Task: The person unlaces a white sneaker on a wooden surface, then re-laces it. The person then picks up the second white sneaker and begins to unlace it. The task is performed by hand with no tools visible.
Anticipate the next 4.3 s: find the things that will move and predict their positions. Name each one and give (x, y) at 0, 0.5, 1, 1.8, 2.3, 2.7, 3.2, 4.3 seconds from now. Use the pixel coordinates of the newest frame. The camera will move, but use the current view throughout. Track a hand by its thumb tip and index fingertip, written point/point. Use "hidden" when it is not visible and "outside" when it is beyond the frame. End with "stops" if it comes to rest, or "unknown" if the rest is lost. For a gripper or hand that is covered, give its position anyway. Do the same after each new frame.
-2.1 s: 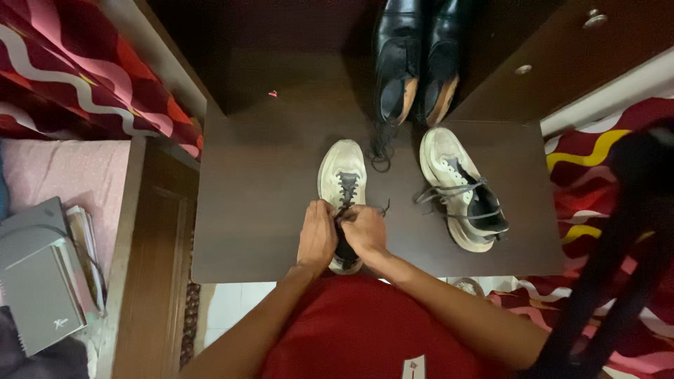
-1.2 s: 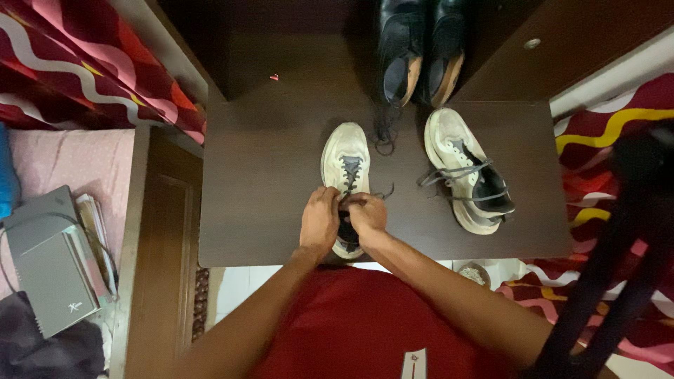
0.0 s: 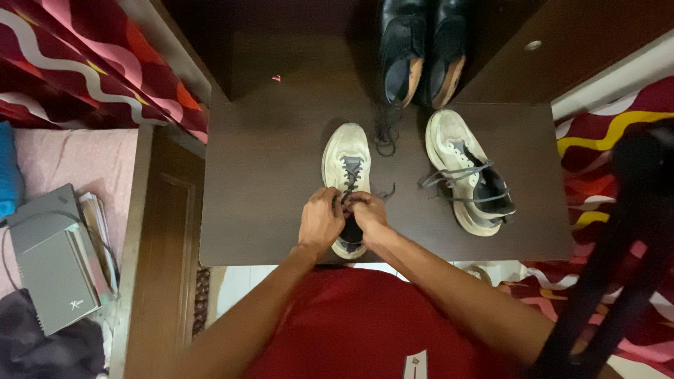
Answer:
white sneaker with grey laces: (348, 184) (346, 183) (346, 181) (345, 180) (346, 180) (347, 179) (345, 181) (341, 168)
left hand: (337, 200)/(336, 198) (335, 193)/(335, 195) (340, 191)/(337, 193) (342, 194)/(344, 200) (344, 196)/(346, 200) (344, 194)/(346, 202) (341, 199)/(343, 202) (340, 185)/(339, 188)
right hand: (352, 208)/(347, 203) (350, 202)/(348, 196) (366, 201)/(365, 187) (347, 220)/(361, 217) (348, 223)/(360, 218) (349, 223)/(362, 218) (349, 224)/(362, 218) (339, 205)/(348, 202)

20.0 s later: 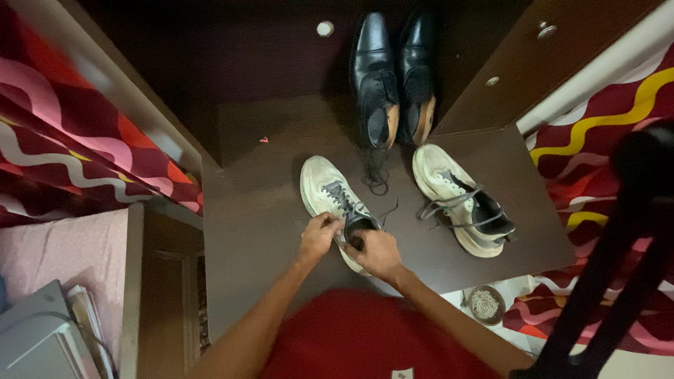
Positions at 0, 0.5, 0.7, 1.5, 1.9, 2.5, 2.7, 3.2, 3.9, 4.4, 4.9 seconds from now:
right hand: (345, 249)/(351, 245) (342, 245)/(352, 249) (344, 246)/(351, 245) (343, 247)/(352, 246) (344, 247)/(352, 243) (345, 247)/(352, 247) (345, 248)/(351, 246) (341, 247)/(353, 248) (344, 247)/(352, 247) (341, 242)/(347, 237) (351, 218)/(348, 222)

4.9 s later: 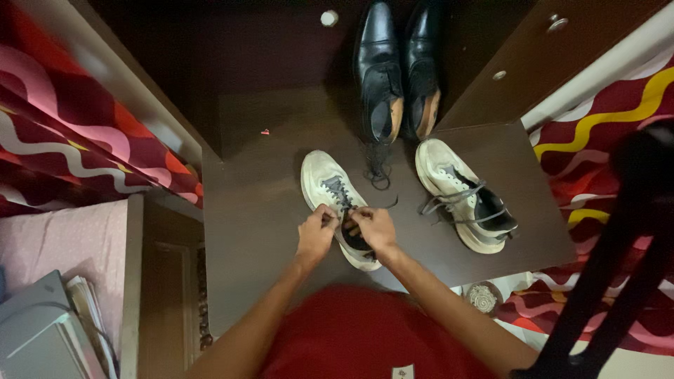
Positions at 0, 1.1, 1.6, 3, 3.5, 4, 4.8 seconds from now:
left hand: (335, 219)/(332, 216) (342, 221)/(327, 202) (338, 222)/(324, 208) (334, 227)/(323, 208) (334, 228)/(324, 206) (334, 227)/(325, 206) (323, 211)/(324, 215)
right hand: (351, 213)/(348, 217) (353, 219)/(361, 207) (366, 216)/(371, 209) (365, 218)/(366, 209) (364, 219)/(365, 208) (363, 220)/(367, 209) (362, 220)/(351, 208)

